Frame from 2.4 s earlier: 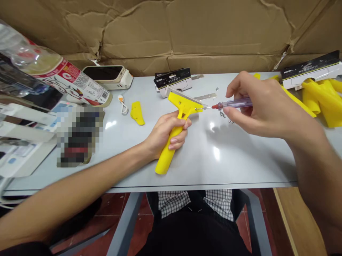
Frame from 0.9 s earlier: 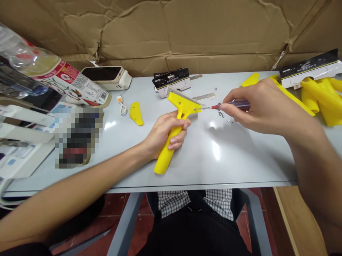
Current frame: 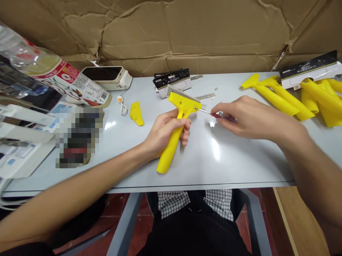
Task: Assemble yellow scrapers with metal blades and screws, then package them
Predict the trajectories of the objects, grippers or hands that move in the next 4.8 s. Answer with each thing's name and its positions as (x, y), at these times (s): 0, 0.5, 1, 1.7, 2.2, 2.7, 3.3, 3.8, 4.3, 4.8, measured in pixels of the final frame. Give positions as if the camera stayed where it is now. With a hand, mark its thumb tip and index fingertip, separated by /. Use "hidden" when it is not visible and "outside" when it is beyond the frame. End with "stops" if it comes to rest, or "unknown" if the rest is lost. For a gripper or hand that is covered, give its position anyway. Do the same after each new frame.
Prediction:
yellow scraper with metal blade: (178, 128) (169, 119) (170, 121) (170, 122) (173, 126) (173, 127) (179, 124) stops
clear-handled screwdriver with red collar: (220, 115) (224, 112) (219, 112) (239, 101) (241, 104) (240, 100) (241, 104) (235, 107) stops
left hand: (190, 120)/(185, 122) (159, 79)/(176, 98) (159, 79)/(172, 105) (160, 79)/(178, 103) (183, 103)/(181, 103) (191, 117)/(169, 103) (188, 122)/(179, 111) (189, 123)/(180, 113) (189, 123)/(180, 113) (189, 125)/(182, 116)
right hand: (220, 120)/(213, 120) (223, 117)/(218, 116) (224, 117)/(218, 116) (244, 105)/(238, 103) (242, 106)/(240, 103) (238, 104)/(240, 99) (237, 105)/(238, 102) (233, 110)/(232, 103) unknown

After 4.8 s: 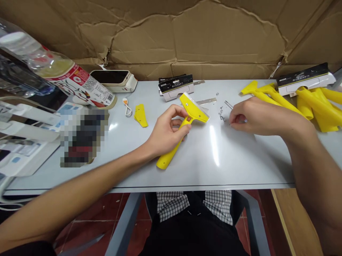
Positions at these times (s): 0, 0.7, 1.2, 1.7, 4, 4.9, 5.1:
yellow scraper with metal blade: (184, 127) (188, 134) stops
small metal nut: (230, 124) (206, 123) (205, 122) (205, 122) hidden hidden hidden
left hand: (192, 128)/(186, 118) (197, 133)/(194, 128) (196, 133)/(193, 127) (196, 133)/(193, 127) (197, 127)/(197, 118) (198, 127)/(199, 118) (199, 128)/(199, 120)
right hand: (232, 125)/(233, 128) (210, 123)/(207, 127) (210, 122)/(206, 124) (217, 120)/(206, 125) unknown

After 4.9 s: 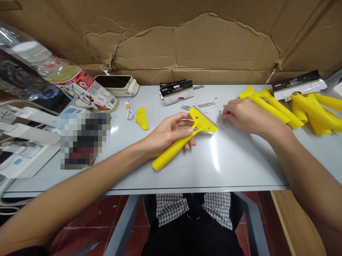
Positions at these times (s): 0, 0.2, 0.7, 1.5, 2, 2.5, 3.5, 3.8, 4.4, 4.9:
yellow scraper with metal blade: (189, 136) (189, 136) (189, 143) (189, 143) (189, 143) (190, 142) (183, 133) (185, 135) stops
clear-handled screwdriver with red collar: hidden hidden hidden (248, 126) (248, 126) (248, 126) (236, 110) (221, 115) (218, 118) (213, 116)
small metal screw: hidden (219, 116) (203, 123) (202, 124) hidden hidden (189, 113) (193, 114) (194, 116) (194, 117)
left hand: (197, 130)/(198, 121) (198, 131)/(198, 123) (200, 135)/(200, 127) (200, 136)/(201, 127) (201, 136)/(204, 129) (201, 135)/(204, 128) (192, 122)/(190, 115) (194, 124)/(193, 118) (195, 126)/(195, 119) (195, 128)/(195, 121)

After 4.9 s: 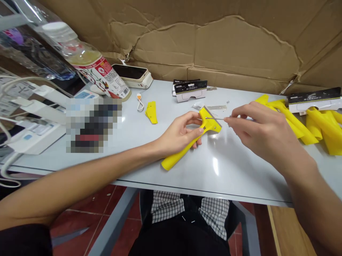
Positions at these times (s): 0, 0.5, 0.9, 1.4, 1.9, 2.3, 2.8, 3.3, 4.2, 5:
clear-handled screwdriver with red collar: (228, 120) (227, 123) (231, 125) (231, 120) (233, 119) (235, 120) (235, 121) (233, 121) (234, 119) (234, 117)
right hand: (239, 122)/(227, 126) (232, 126)/(226, 133) (238, 130)/(231, 131) (232, 127)/(233, 122) (236, 124)/(237, 118) (236, 120)/(240, 120) (235, 124)/(240, 122) (239, 130)/(240, 124) (236, 122)/(242, 120) (235, 120)/(239, 119)

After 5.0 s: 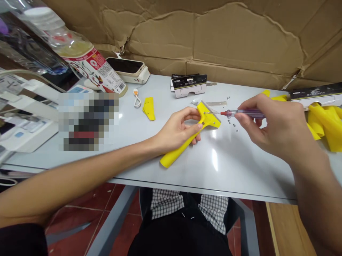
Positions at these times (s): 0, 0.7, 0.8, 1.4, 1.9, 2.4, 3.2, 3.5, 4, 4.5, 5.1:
yellow scraper with metal blade: (193, 134) (193, 134) (193, 134) (193, 134) (193, 134) (194, 135) (193, 133) (194, 131) (192, 129) (196, 122) (196, 122)
clear-handled screwdriver with red collar: (235, 113) (239, 114) (237, 115) (238, 115) (234, 114) (237, 114) (250, 111) (249, 115) (247, 114) (244, 115) (244, 115)
small metal screw: (205, 112) (206, 113) (205, 113) (206, 114) (204, 113) (206, 114) (203, 110) (204, 106) (203, 105) hidden hidden
left hand: (204, 125)/(203, 118) (205, 126)/(205, 119) (205, 126)/(204, 119) (204, 127)/(204, 120) (203, 125)/(203, 119) (205, 127)/(204, 120) (205, 130)/(202, 115) (207, 129)/(200, 110) (206, 128)/(200, 110) (204, 117)/(195, 102) (199, 113)/(195, 100)
right hand: (236, 116)/(240, 115) (237, 114)/(235, 110) (235, 117)/(234, 114) (235, 113)/(240, 117) (236, 119)/(232, 116) (235, 116)/(236, 117) (251, 115)/(246, 111) (249, 117)/(246, 115) (246, 116)/(245, 114) (243, 118)/(244, 114) (241, 119)/(242, 115)

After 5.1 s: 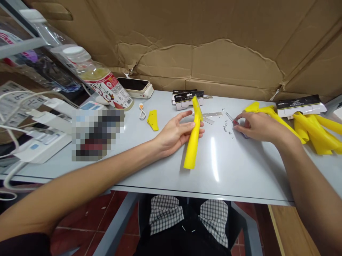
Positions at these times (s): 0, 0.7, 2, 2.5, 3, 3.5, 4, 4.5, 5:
yellow scraper with metal blade: (195, 131) (196, 137) (211, 117) (224, 120) (230, 116) (235, 112) (260, 99) (238, 108) (222, 119)
black and white packaging card: (188, 100) (188, 100) (188, 100) (188, 100) (187, 97) (187, 94) (211, 120) (212, 127) (212, 135)
left hand: (197, 123)/(193, 112) (204, 133)/(197, 124) (209, 138)/(206, 140) (195, 117)/(193, 113) (181, 103)/(175, 105) (177, 96)/(175, 99) (198, 117)/(192, 120) (200, 120)/(198, 121) (202, 130)/(192, 131)
right hand: (236, 127)/(236, 123) (234, 127)/(236, 124) (225, 113)/(222, 114) (222, 114)/(219, 122) (229, 107)/(228, 116) (235, 103)/(234, 109) (257, 89)/(259, 99) (231, 107)/(236, 108) (215, 123)/(218, 118)

